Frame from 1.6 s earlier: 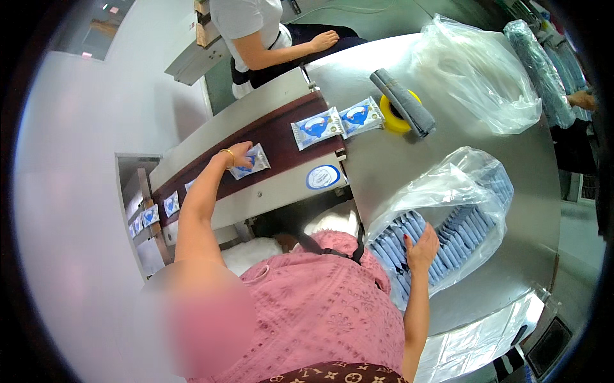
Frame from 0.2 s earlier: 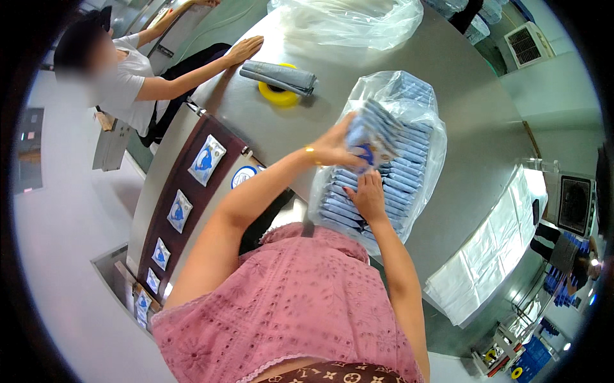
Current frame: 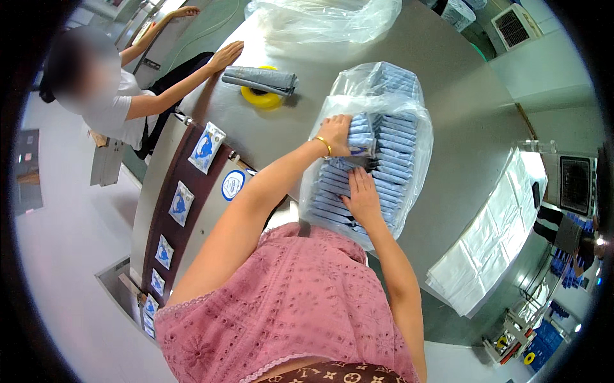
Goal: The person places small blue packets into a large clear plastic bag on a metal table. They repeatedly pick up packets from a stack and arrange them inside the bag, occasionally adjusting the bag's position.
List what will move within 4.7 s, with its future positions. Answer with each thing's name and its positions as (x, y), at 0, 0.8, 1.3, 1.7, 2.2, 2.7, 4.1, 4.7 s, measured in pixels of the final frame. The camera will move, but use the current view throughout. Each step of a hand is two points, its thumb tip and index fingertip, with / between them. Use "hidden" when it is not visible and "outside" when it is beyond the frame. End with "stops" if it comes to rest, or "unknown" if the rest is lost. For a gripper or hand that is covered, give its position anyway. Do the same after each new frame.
stack of blue packets: (357, 134) (347, 146) (347, 146) hidden hidden hidden hidden hidden
stack of blue packets: hidden (157, 250) (157, 250) (157, 250) (181, 214) (209, 123) (364, 111) (350, 115)
left hand: (352, 152)/(354, 118) (360, 100)/(354, 101) (332, 148)/(338, 133) (187, 178)/(186, 171) (188, 223)/(178, 210) (230, 125)/(224, 119) (356, 127)/(359, 99) (357, 105)/(354, 105)
right hand: (342, 196)/(352, 172) (343, 160)/(359, 133) (348, 161)/(364, 134) (353, 160)/(368, 132) (357, 160)/(370, 132) (356, 161)/(371, 134) (349, 165)/(361, 140) (355, 122)/(367, 105)

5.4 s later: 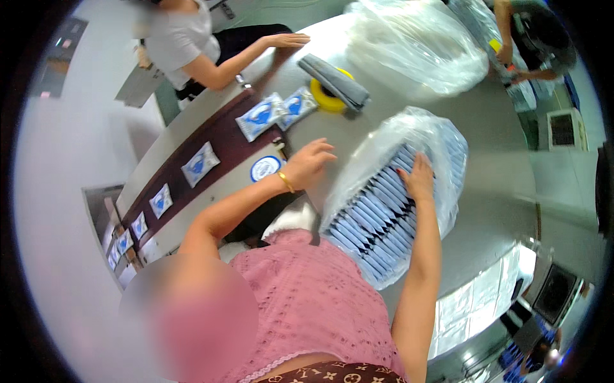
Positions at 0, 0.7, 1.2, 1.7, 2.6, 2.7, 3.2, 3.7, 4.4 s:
stack of blue packets: (161, 200) (188, 173) (257, 98) (300, 124) (452, 157) (455, 150) (458, 144) hidden hidden
left hand: (320, 164)/(332, 157) (201, 179)/(193, 163) (289, 110)/(284, 98) (313, 151)/(324, 128) (434, 158)/(427, 147) (434, 154)/(432, 143) (423, 144)/(441, 133) (423, 158)/(433, 138) (303, 140)/(312, 130)
right hand: (400, 170)/(419, 153) (407, 172)/(424, 155) (406, 174)/(423, 157) (401, 173)/(420, 155) (404, 182)/(415, 163) (403, 182)/(415, 163) (403, 183)/(416, 163) (401, 185)/(418, 165) (419, 186)/(427, 176)

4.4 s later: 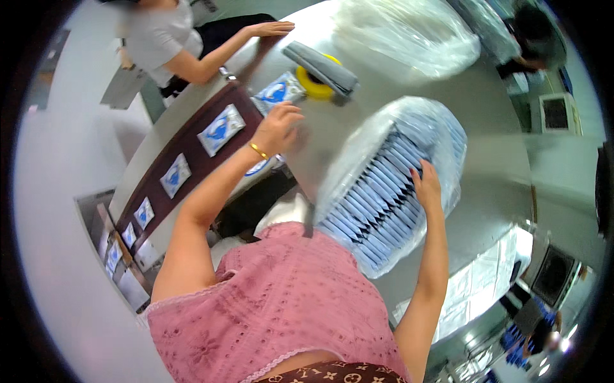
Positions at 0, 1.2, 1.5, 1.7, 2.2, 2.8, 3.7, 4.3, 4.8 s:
large clear plastic bag of blue packets: (391, 184) (391, 184) (391, 185) (393, 176) (393, 174) (392, 168) (397, 174) (401, 182) (408, 181)
stack of blue packets: (279, 94) (298, 108) (329, 127) (407, 180) (411, 118) (421, 108) hidden hidden hidden
left hand: (291, 129)/(300, 119) (289, 123)/(292, 96) (320, 152)/(328, 117) (390, 194)/(410, 160) (420, 118)/(419, 102) (422, 108)/(432, 98) (414, 105)/(414, 90) (325, 192)/(327, 185) (302, 158)/(305, 145)
right hand: (413, 171)/(421, 161) (413, 179)/(417, 170) (433, 135)/(442, 122) (440, 106)/(438, 96) (421, 123)/(422, 113) (409, 138)/(415, 126) (474, 176)/(464, 169) (371, 264)/(380, 261) (425, 269)/(447, 269)

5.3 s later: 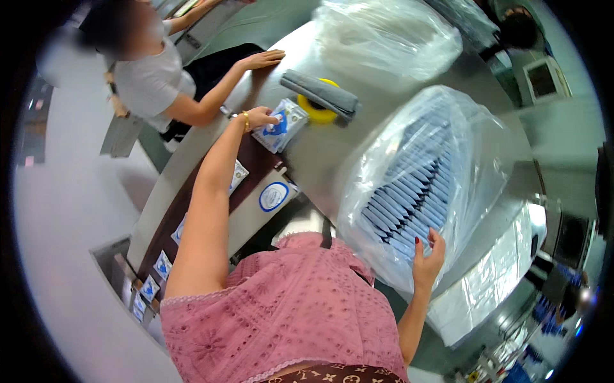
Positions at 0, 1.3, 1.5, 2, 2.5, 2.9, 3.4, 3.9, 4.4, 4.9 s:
large clear plastic bag of blue packets: (422, 190) (422, 203) (426, 198) (426, 198) (426, 198) (426, 198) (426, 198) (426, 198) (426, 198) (420, 199)
stack of blue packets: (281, 125) (397, 267) (397, 266) (404, 257) (399, 255) (400, 255) (400, 255) (400, 255) hidden hidden
stack of blue packets: hidden (286, 129) (286, 129) (286, 129) (286, 129) (286, 129) (280, 125) (319, 149) (437, 211) (413, 246)
left hand: (275, 126)/(271, 119) (390, 273)/(406, 255) (394, 276)/(407, 255) (394, 262)/(407, 251) (390, 250)/(399, 239) (244, 176)/(240, 166) (266, 133)/(258, 128) (315, 160)/(307, 130) (411, 222)/(432, 181) (422, 247)/(430, 222)
right hand: (420, 241)/(432, 230) (394, 301)/(397, 299) (420, 266)/(446, 252) (479, 227)/(500, 215) (390, 267)/(406, 242) (394, 267)/(407, 241) (393, 268)/(408, 243) (391, 269)/(407, 246) (390, 274)/(400, 252) (427, 274)/(428, 259)

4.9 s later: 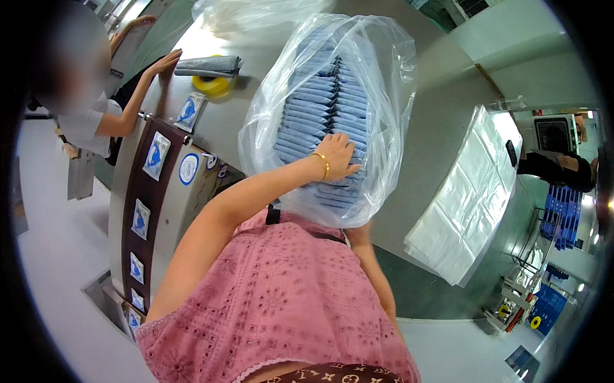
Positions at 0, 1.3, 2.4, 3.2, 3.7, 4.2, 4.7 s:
stack of blue packets: (190, 112) (190, 112) (190, 112) (215, 117) (350, 125) (349, 150) hidden
left hand: (355, 172)/(353, 144) (191, 146)/(190, 136) (173, 138)/(168, 134) (226, 127)/(211, 103) (348, 142)/(364, 111) (352, 158)/(361, 136) (229, 140)/(226, 127)
right hand: (373, 201)/(371, 186) (336, 165)/(346, 145) (337, 165)/(350, 148) (339, 168)/(357, 147) (348, 173)/(366, 154) (352, 126)/(360, 114) (353, 129)/(364, 115)

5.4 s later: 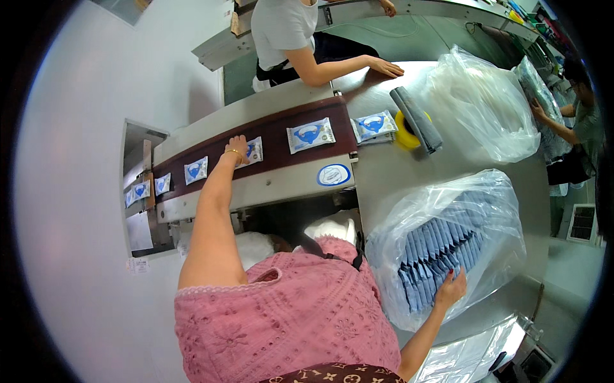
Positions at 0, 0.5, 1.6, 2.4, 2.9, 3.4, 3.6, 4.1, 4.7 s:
stack of blue packets: (248, 152) (320, 125) (497, 205) (481, 282) (475, 278) hidden hidden hidden hidden
stack of blue packets: hidden hidden hidden hidden (238, 202) (238, 202) (238, 202) (261, 148) (383, 119)
left hand: (246, 163)/(242, 139) (315, 138)/(315, 127) (414, 193)/(432, 157) (455, 281)/(477, 261) (447, 275)/(469, 262) (396, 201)/(408, 193) (342, 168)/(348, 159) (259, 155)/(257, 138) (366, 128)/(361, 115)
right hand: (452, 272)/(462, 269) (450, 273)/(460, 271) (457, 277)/(458, 274) (479, 264)/(492, 260) (469, 255)/(480, 251) (465, 253)/(481, 250) (467, 256)/(481, 252) stops

